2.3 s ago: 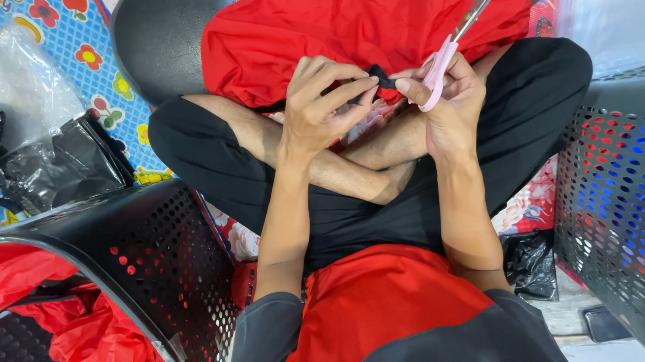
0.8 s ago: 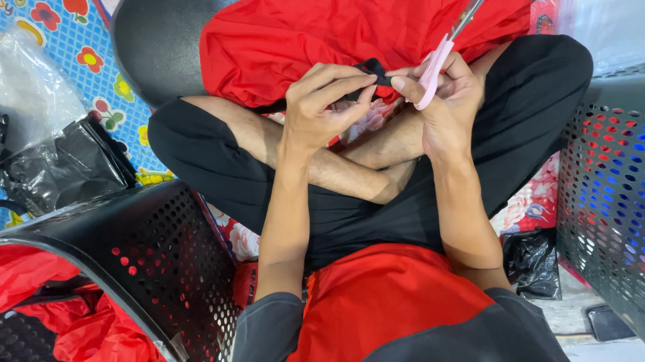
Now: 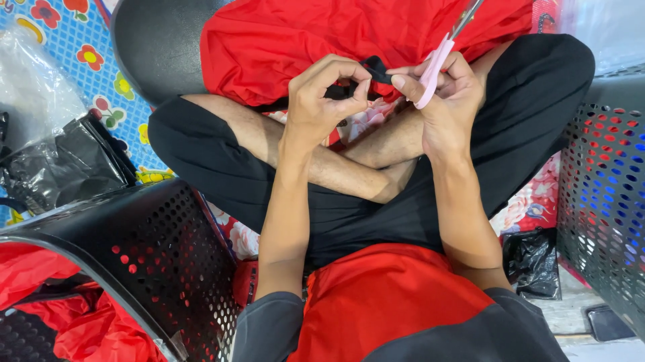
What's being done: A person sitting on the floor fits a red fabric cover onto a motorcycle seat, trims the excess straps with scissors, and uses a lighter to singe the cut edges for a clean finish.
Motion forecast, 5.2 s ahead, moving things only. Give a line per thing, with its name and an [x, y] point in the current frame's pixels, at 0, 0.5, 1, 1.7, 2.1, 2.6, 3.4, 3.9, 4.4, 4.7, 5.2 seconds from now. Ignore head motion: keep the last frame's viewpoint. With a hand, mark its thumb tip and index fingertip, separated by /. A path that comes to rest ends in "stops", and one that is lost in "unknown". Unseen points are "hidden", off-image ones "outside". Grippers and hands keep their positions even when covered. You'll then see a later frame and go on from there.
red fabric seat cover with black trim: [348, 42] [351, 41] [346, 39] [345, 39] [353, 45] [370, 32] [393, 20] [380, 23] [371, 28] [369, 29] [362, 31]
pink-handled scissors: [443, 50] [443, 50] [435, 47] [457, 103] [544, 188] [489, 211] hidden hidden hidden hidden hidden
green lighter: hidden hidden hidden hidden hidden hidden hidden hidden [564, 157] [486, 128] [438, 90]
left hand: [366, 89]/[363, 77] [368, 87]/[369, 77] [365, 85]/[364, 74] [370, 79]/[368, 72] [366, 85]/[368, 74] [365, 72]/[368, 71] [369, 73]/[371, 71] [373, 72]/[376, 69] [376, 78]/[376, 68] [375, 75]/[376, 65] [375, 84]/[384, 62]
right hand: [399, 86]/[424, 73] [397, 88]/[425, 73] [395, 82]/[420, 71] [443, 142]/[450, 134] [513, 199]/[525, 210] [479, 218]/[491, 218] [546, 150]/[562, 134] [534, 164]/[548, 146] [552, 164]/[567, 160] [469, 118]/[487, 110] [410, 88]/[409, 81]

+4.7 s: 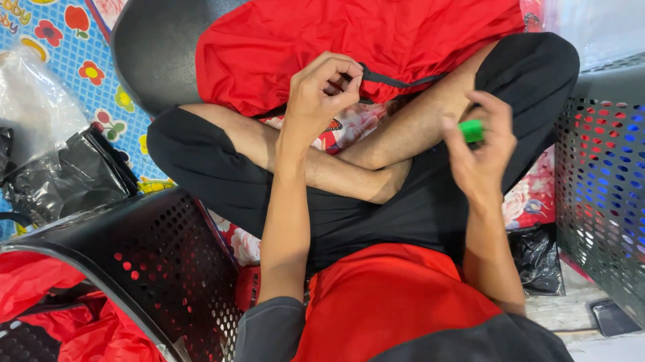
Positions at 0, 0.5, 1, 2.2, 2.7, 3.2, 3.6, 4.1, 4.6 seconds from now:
red fabric seat cover with black trim: [348, 42] [343, 44] [352, 50] [348, 60] [345, 66] [358, 53] [367, 58] [356, 60] [353, 56]
green lighter: [471, 131] [420, 96] [426, 89] [432, 89] [574, 131] [504, 193] [505, 196] stops
small black thread snips: [541, 131] [541, 131] [541, 131] [541, 131] [541, 131] [541, 131] [548, 154] [561, 191] [419, 112]
left hand: [357, 85]/[357, 76] [357, 94]/[363, 73] [380, 102]/[383, 89] [389, 108]/[384, 98] [383, 107]/[382, 96] [377, 97]/[374, 89] [381, 106]/[379, 95] [385, 105]/[386, 94] [384, 104]/[385, 91]
right hand: [454, 122]/[471, 113] [395, 95]/[394, 88] [407, 88]/[399, 76] [400, 81]/[397, 78] [554, 126]/[583, 118] [492, 196]/[509, 178] [522, 151]/[541, 149] [541, 189]/[555, 194] [410, 122]/[424, 97]

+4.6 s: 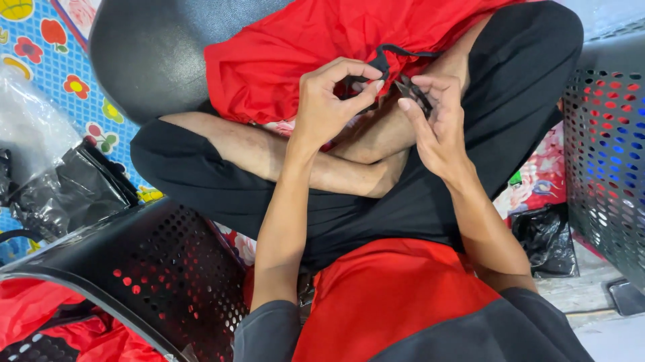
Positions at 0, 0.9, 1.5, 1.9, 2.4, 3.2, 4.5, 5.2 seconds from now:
red fabric seat cover with black trim: [338, 42] [328, 51] [328, 52] [325, 54] [326, 53] [325, 57] stops
small black thread snips: [414, 96] [407, 95] [407, 98] [418, 91] [426, 75] [417, 96] [380, 102] [383, 105]
right hand: [405, 107]/[417, 79] [394, 100]/[398, 79] [393, 106]/[396, 85] [398, 97]/[410, 70] [394, 80]/[397, 73] [386, 83]/[391, 77] [382, 104]/[381, 93] [383, 98]/[384, 95]

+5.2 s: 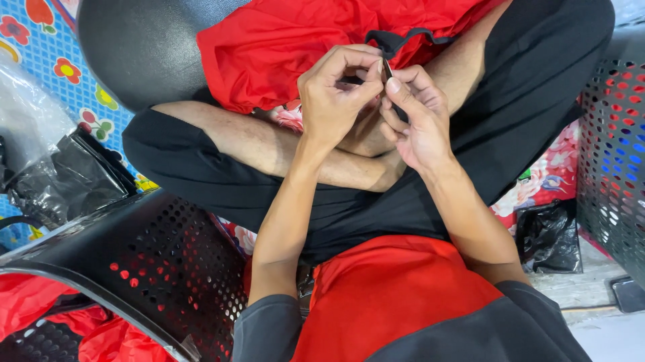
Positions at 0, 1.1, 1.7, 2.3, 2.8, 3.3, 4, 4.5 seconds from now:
small black thread snips: [393, 90] [441, 54] [438, 51] [442, 59] [442, 65] [431, 98] [430, 89] [446, 79]
left hand: [380, 74]/[375, 62] [365, 138]/[355, 138] [391, 77]/[389, 64] [378, 73]/[386, 67] [384, 83]/[384, 71] [385, 85]/[385, 71] [389, 86]/[388, 71] [382, 80]/[383, 67]
right hand: [395, 83]/[395, 80] [421, 53]/[417, 49] [418, 52]/[413, 41] [401, 71]/[407, 55] [398, 76]/[407, 61] [396, 75]/[404, 66] [401, 76]/[408, 72] [419, 74]/[422, 62]

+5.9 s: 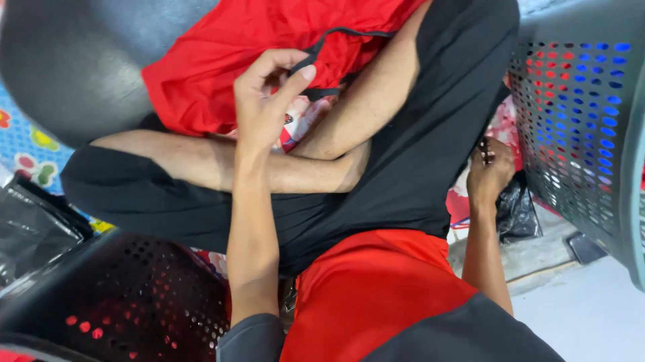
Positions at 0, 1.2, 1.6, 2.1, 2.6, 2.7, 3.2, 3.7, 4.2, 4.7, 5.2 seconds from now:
green lighter: hidden [489, 144] [512, 118] [349, 73] [342, 73] [342, 79] [354, 79] [357, 69] [359, 81] [351, 91] [353, 89]
left hand: [309, 77]/[307, 62] [313, 78]/[307, 63] [308, 69]/[299, 51] [302, 61]/[297, 41] [310, 68]/[302, 50] [311, 71]/[303, 55] [316, 71]/[310, 57] [320, 74]/[318, 57] [326, 78]/[326, 62] stops
right hand: [477, 153]/[486, 141] [485, 145]/[499, 143] [529, 107]/[548, 101] [359, 81]/[364, 45] [318, 57]/[307, 35] [321, 55]/[310, 35] [327, 62]/[317, 47] [329, 65]/[320, 45] [352, 74]/[347, 63] [353, 70]/[342, 77] [361, 63]/[344, 82]

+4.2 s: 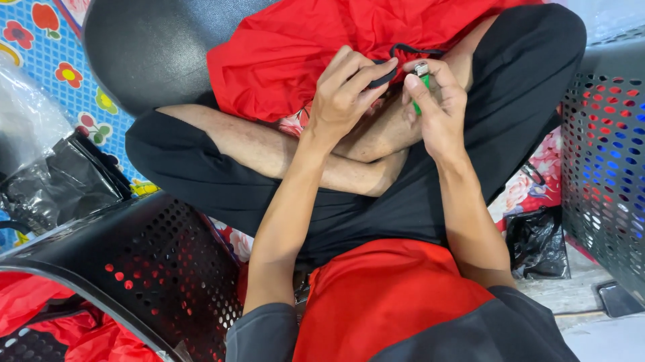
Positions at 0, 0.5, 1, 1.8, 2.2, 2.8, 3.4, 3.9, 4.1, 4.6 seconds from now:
green lighter: [420, 86] [410, 95] [410, 93] [406, 93] [407, 92] [418, 90] [414, 83] [412, 92] [407, 90] [404, 88]
right hand: [412, 79]/[409, 68] [414, 75]/[401, 80] [422, 70]/[400, 86] [416, 70]/[399, 92] [418, 75]/[402, 86] [434, 66]/[406, 90] [393, 80]/[403, 88] [425, 71]/[402, 85] [420, 71]/[398, 83] [416, 68]/[396, 87]

